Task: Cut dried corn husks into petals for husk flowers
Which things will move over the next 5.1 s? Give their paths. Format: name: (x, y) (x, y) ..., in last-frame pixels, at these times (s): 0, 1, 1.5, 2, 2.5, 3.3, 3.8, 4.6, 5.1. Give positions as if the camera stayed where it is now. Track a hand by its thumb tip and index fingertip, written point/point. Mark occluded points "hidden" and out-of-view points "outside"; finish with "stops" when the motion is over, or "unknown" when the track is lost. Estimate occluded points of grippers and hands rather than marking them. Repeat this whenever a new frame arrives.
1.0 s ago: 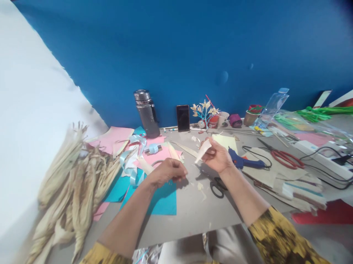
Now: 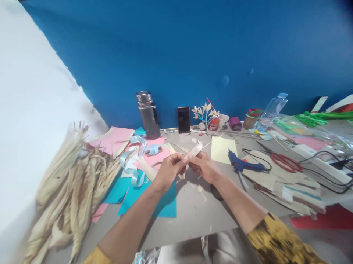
pale corn husk strip: (192, 153) (181, 150) (172, 151) (171, 152) (170, 152) (217, 186) (196, 177) (200, 171) (202, 169)
black-handled scissors: (215, 191) (215, 191) (213, 188) (199, 186) (185, 181) (284, 234) (251, 222) (219, 210) (222, 212)
left hand: (189, 160)/(184, 165) (186, 160)/(178, 160) (182, 156)/(177, 157) (178, 153)/(173, 157) (179, 152)/(176, 158) (226, 206)/(216, 208) (199, 191)/(190, 184) (202, 183)/(195, 185) (206, 179)/(198, 181)
right hand: (190, 154)/(190, 160) (206, 166)/(209, 170) (220, 192)/(224, 192) (200, 196)/(194, 190) (177, 185)/(185, 196) (225, 205)/(224, 197) unknown

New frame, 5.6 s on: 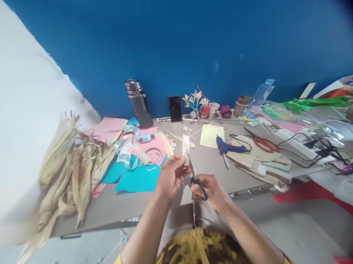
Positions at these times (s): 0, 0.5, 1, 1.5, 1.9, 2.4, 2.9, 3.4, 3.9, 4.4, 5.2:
pale corn husk strip: (186, 150) (188, 151) (188, 154) (190, 153) (193, 157) (188, 166) (188, 162) (191, 155) (190, 155) (195, 154) (202, 167)
black-handled scissors: (195, 180) (198, 181) (201, 184) (203, 186) (203, 185) (203, 186) (212, 162) (206, 166) (216, 163) (235, 160) (217, 156)
left hand: (186, 158)/(183, 162) (189, 162)/(184, 164) (187, 164)/(184, 166) (190, 163)/(186, 167) (192, 169)/(188, 172) (188, 173)/(186, 174) (191, 167)/(186, 169) (192, 159)/(187, 159) (192, 158)/(187, 159) (198, 156)/(193, 157) (204, 170)/(199, 171)
right hand: (190, 186)/(195, 195) (193, 190)/(199, 197) (200, 194)/(201, 200) (205, 197)/(203, 204) (203, 195)/(202, 203) (202, 196)/(205, 204) (205, 165)/(199, 166) (214, 160)/(202, 177) (222, 162)/(210, 175) (247, 160)/(222, 175) (205, 164)/(206, 159)

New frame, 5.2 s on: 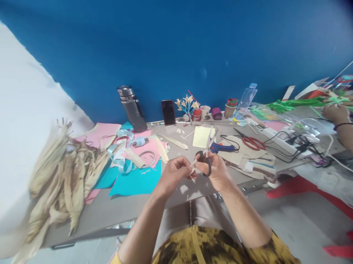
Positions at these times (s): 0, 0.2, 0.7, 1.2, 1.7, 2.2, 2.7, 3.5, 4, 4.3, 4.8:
pale corn husk strip: (192, 166) (192, 167) (194, 172) (184, 170) (182, 166) (182, 167) (180, 166) (178, 164) stops
black-handled scissors: (206, 155) (207, 156) (211, 160) (201, 172) (189, 186) (191, 186) (191, 187) (188, 188) stops
left hand: (193, 169)/(190, 171) (196, 170)/(192, 172) (189, 172)/(195, 186) (185, 174)/(183, 180) (181, 172)/(181, 177) (182, 172)/(181, 178) (180, 170)/(180, 176) stops
right hand: (194, 164)/(196, 159) (196, 163)/(198, 160) (199, 166)/(200, 164) (195, 179)/(191, 173) (181, 195)/(189, 199) (180, 194)/(193, 199) (184, 195)/(189, 202) (177, 197)/(190, 202) (178, 198)/(188, 203) (175, 201)/(188, 203) (177, 199)/(190, 206)

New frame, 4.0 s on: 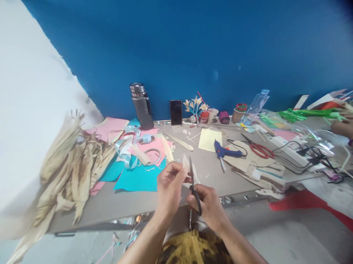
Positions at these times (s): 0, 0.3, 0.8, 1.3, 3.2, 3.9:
pale corn husk strip: (186, 164) (185, 164) (185, 164) (191, 169) (185, 169) (183, 168)
black-handled scissors: (194, 189) (192, 190) (193, 190) (210, 177) (196, 191) (195, 196)
right hand: (184, 198)/(192, 205) (181, 201)/(192, 205) (182, 199)/(193, 208) (195, 180)/(197, 179) (193, 202)/(190, 202) (188, 207)/(193, 214)

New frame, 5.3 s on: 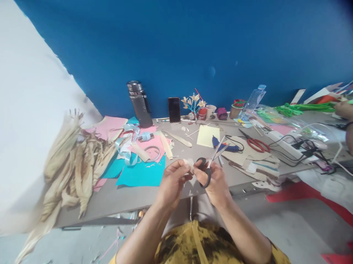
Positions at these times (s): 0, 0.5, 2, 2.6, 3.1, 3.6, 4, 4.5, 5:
pale corn husk strip: (189, 166) (193, 174) (191, 165) (192, 169) (191, 170) (185, 160) (191, 154) (195, 164) (196, 150)
black-handled scissors: (208, 165) (211, 162) (198, 181) (201, 180) (197, 183) (203, 161) (205, 159) (202, 133) (202, 133)
left hand: (190, 165)/(186, 172) (189, 170)/(186, 175) (192, 165)/(187, 171) (194, 169)/(190, 172) (194, 169)/(191, 173) (186, 160)/(181, 164) (192, 156)/(188, 159) (196, 164)/(193, 166) (198, 149)/(194, 155)
right hand: (194, 169)/(196, 167) (199, 169)/(200, 168) (193, 187)/(194, 201) (201, 185)/(194, 197) (200, 189)/(194, 190) (207, 171)/(206, 166) (207, 168)/(207, 165) (196, 160)/(198, 167) (196, 146)/(198, 156)

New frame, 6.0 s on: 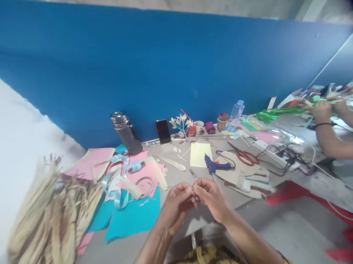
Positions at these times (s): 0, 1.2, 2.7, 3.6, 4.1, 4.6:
pale corn husk strip: (192, 190) (191, 182) (193, 183) (191, 183) (191, 183) (189, 181)
left hand: (192, 188)/(191, 194) (193, 184)/(192, 188) (191, 183)/(189, 187) (190, 181)/(188, 184) (194, 183)/(193, 189) (192, 183)/(189, 187)
right hand: (192, 185)/(195, 194) (198, 179)/(197, 180) (198, 178)/(198, 179) (194, 183)/(196, 181) (197, 183)/(198, 181) (200, 176)/(200, 182)

